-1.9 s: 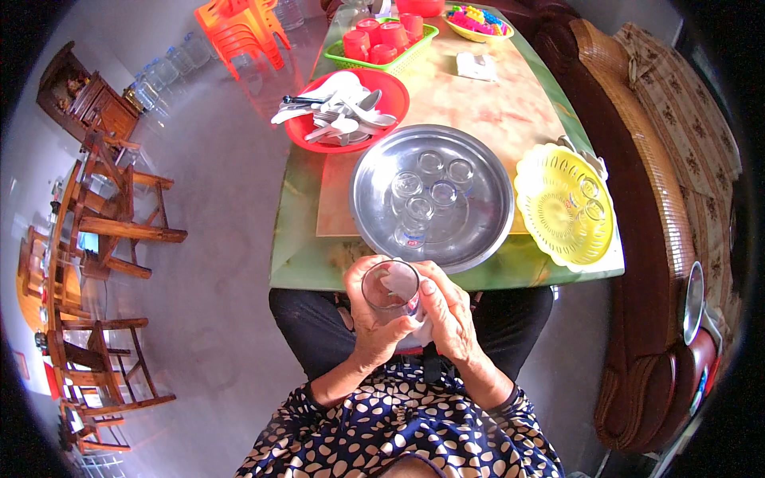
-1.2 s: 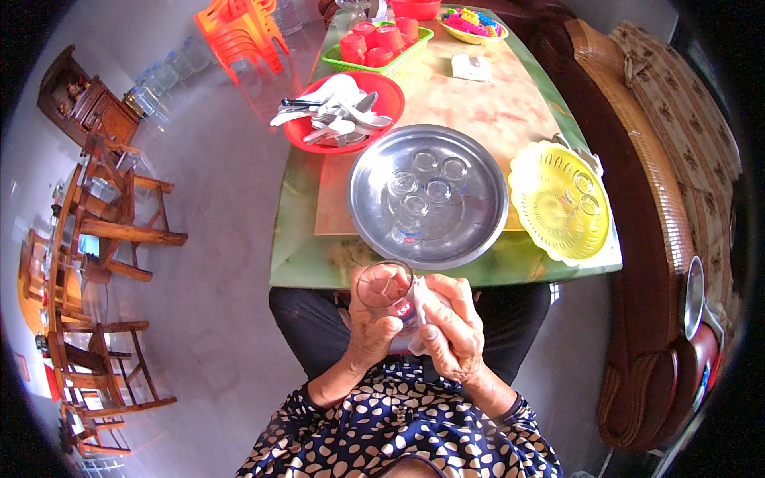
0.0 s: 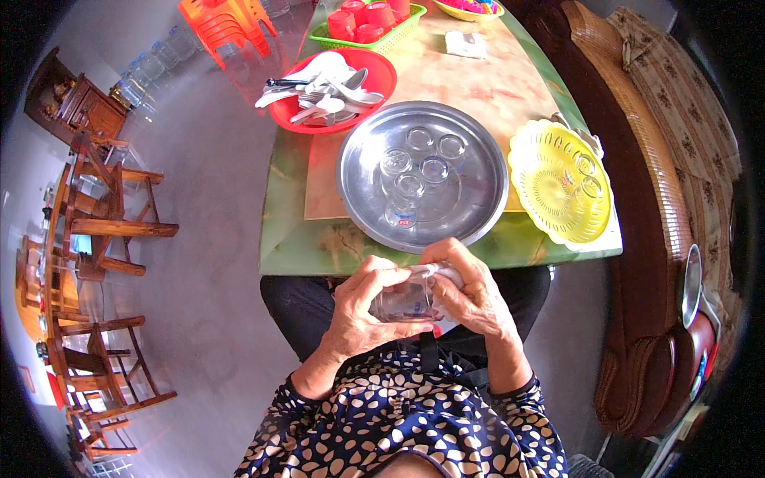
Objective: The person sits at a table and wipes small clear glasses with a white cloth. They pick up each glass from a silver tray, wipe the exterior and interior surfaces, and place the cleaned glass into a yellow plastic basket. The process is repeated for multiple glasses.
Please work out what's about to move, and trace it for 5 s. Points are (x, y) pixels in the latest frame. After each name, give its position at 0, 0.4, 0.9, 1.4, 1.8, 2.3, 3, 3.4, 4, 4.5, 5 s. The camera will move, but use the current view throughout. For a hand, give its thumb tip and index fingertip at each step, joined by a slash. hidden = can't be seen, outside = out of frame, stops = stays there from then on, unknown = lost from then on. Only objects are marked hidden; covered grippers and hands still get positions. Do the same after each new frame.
clear drinking glass: (404, 300) (395, 290) (411, 269) (398, 268) (426, 264) (428, 284) (463, 206) (463, 189) (467, 187) (462, 180) (462, 180)
white wiping cloth: (442, 293) (441, 309) (426, 301) (450, 304) (459, 269) (463, 263) (483, 273) (481, 268) (481, 268) (478, 267) (480, 261)
left hand: (428, 327)/(411, 275) (424, 308)/(399, 258) (413, 289)/(399, 242) (376, 248)/(400, 239) (438, 296)/(419, 239) (430, 306)/(419, 261) (451, 230)/(457, 191) (456, 213)/(470, 180) (458, 203)/(476, 168) (448, 207)/(444, 166) (496, 265)/(503, 255)
right hand: (431, 281)/(427, 261) (437, 283)/(421, 287) (438, 278)/(427, 240) (453, 310)/(440, 281) (445, 293)/(453, 261) (453, 280)/(452, 254) (484, 279)/(488, 265) (482, 277)/(487, 262) stops

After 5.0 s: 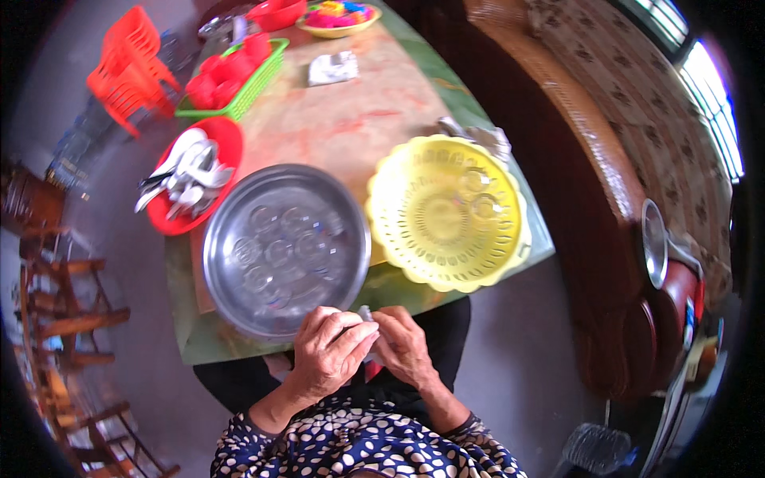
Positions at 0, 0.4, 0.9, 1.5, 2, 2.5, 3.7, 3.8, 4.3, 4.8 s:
clear drinking glass: (480, 210) (480, 210) (480, 210) (438, 214) (388, 290) (320, 360) (303, 386) stops
white wiping cloth: (367, 320) (376, 325) (388, 330) (387, 325) (413, 331) (370, 360) (340, 371) (340, 376) (335, 375) (341, 379)
left hand: (372, 334)/(373, 326) (445, 278)/(442, 264) (481, 237)/(452, 215) (441, 230)/(424, 211) (338, 282)/(351, 264) (296, 366)/(304, 331) (326, 401)/(305, 362) (324, 402)/(301, 361) (319, 400)/(305, 363) (299, 384)/(299, 357)
right hand: (374, 332)/(372, 318) (393, 329)/(394, 317) (391, 337)/(392, 322) (391, 336)/(392, 319) (419, 333)/(416, 322) (364, 349)/(357, 328) (327, 372)/(333, 352) (325, 376)/(326, 359) (324, 379)/(329, 354) (348, 390)/(345, 350)

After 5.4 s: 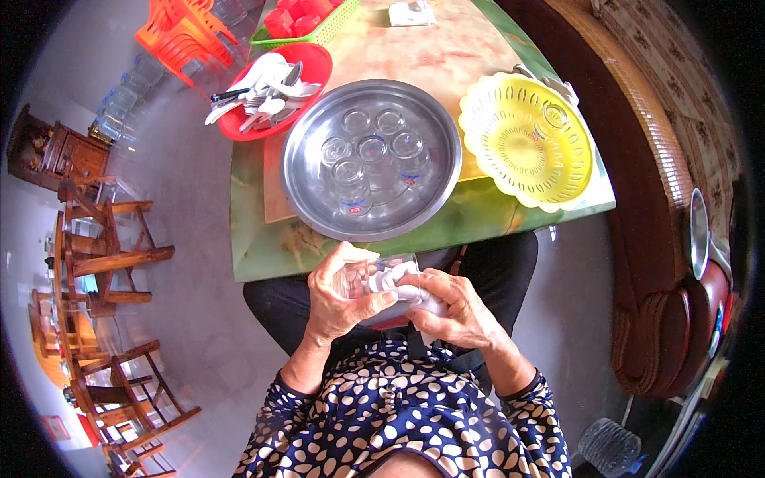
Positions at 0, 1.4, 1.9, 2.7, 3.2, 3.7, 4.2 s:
clear drinking glass: (380, 281) (380, 282) (380, 282) (384, 289) (385, 288) (387, 294) (387, 297)
left hand: (396, 293)/(375, 257) (397, 304)/(383, 255) (399, 312)/(384, 257) (393, 300)/(386, 261) (400, 299)/(392, 267) stops
right hand: (415, 315)/(400, 284) (416, 311)/(403, 286) (423, 323)/(408, 296) (432, 291)/(409, 297) (412, 280)/(422, 256) (415, 291)/(418, 270) (417, 293)/(422, 270)

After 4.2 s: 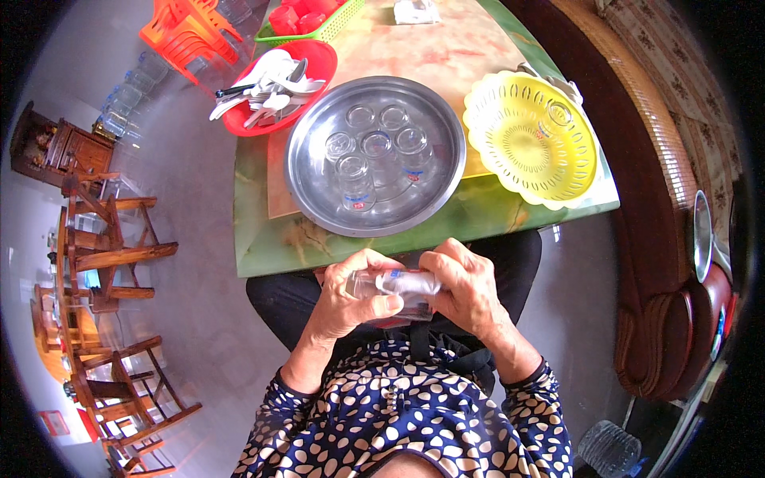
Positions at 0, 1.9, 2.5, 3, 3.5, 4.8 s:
clear drinking glass: (390, 293) (372, 248) (396, 282) (379, 263) (361, 256) (318, 250)
white wiping cloth: (410, 283) (449, 249) (434, 242) (399, 251) (374, 250) (327, 219)
left hand: (402, 300)/(399, 268) (364, 251)/(369, 233) (393, 266)/(399, 248) (355, 255)/(380, 237) (327, 252)/(366, 228) (287, 242)/(321, 217)
right hand: (420, 290)/(425, 266) (459, 242)/(453, 221) (446, 242)/(442, 204) (405, 266)/(405, 249) (385, 266)/(380, 250) (337, 234)/(325, 211)

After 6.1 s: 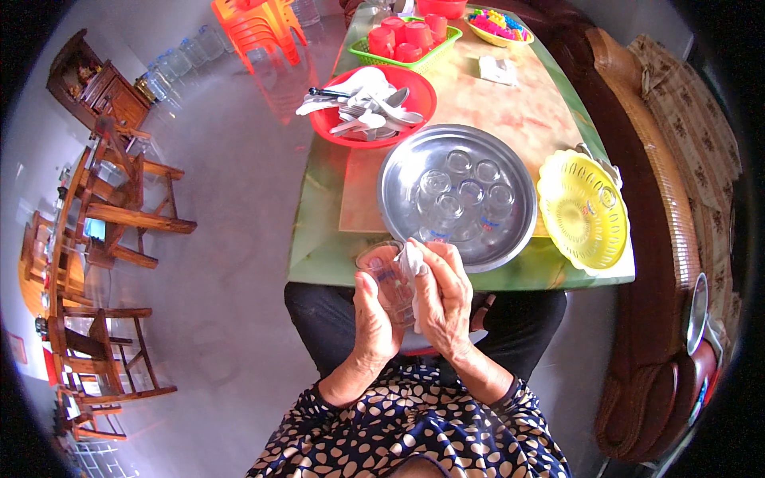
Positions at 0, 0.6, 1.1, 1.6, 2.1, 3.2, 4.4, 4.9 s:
clear drinking glass: (390, 282) (389, 282) (395, 288) (401, 291) (394, 283) (433, 288) (424, 294) (418, 274)
white wiping cloth: (411, 263) (407, 285) (409, 275) (415, 273) (431, 315) (454, 314) (443, 285) (511, 323)
left hand: (349, 276)/(389, 251) (344, 269)/(390, 251) (355, 278)/(400, 255) (367, 281)/(408, 255) (346, 288)/(383, 247) (420, 306)/(437, 298) (438, 316)/(443, 303) (422, 302)/(430, 294)
right hand: (418, 268)/(416, 242) (415, 295)/(414, 263) (415, 291)/(417, 258) (429, 279)/(425, 251) (399, 323)/(418, 267) (462, 324)/(453, 295) (451, 326)/(445, 285) (505, 321)/(525, 291)

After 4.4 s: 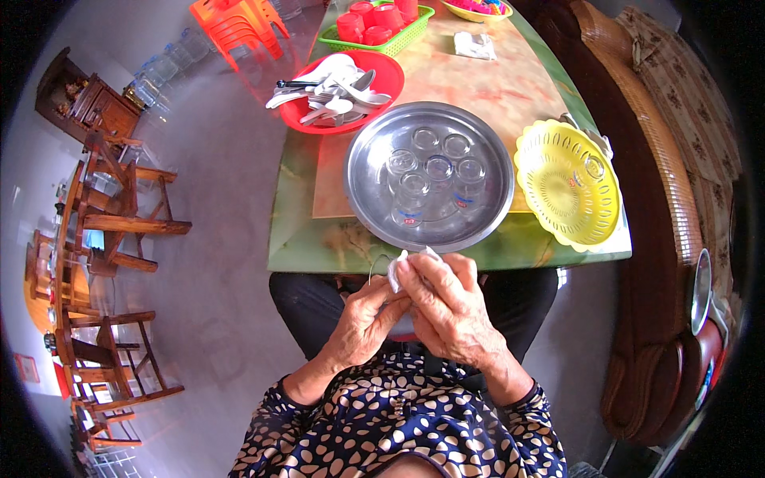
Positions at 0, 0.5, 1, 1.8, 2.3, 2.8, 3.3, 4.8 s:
clear drinking glass: (392, 277) (381, 256) (410, 272) (421, 301) (432, 314) (416, 288) (431, 300) (417, 282)
white wiping cloth: (408, 266) (487, 305) (435, 298) (455, 294) (456, 288) (437, 320) (461, 271) (433, 317)
left hand: (407, 300)/(413, 285) (387, 285)/(395, 276) (420, 304)/(426, 290) (433, 331)/(436, 320) (434, 343)/(447, 330) (419, 318)/(426, 304) (427, 332)/(436, 321) (423, 315)/(435, 290)
right hand: (421, 310)/(406, 266) (480, 304)/(500, 270) (414, 328)/(442, 268) (437, 324)/(457, 271) (448, 298)/(442, 277) (431, 325)/(432, 295) (456, 279)/(449, 264) (425, 332)/(421, 302)

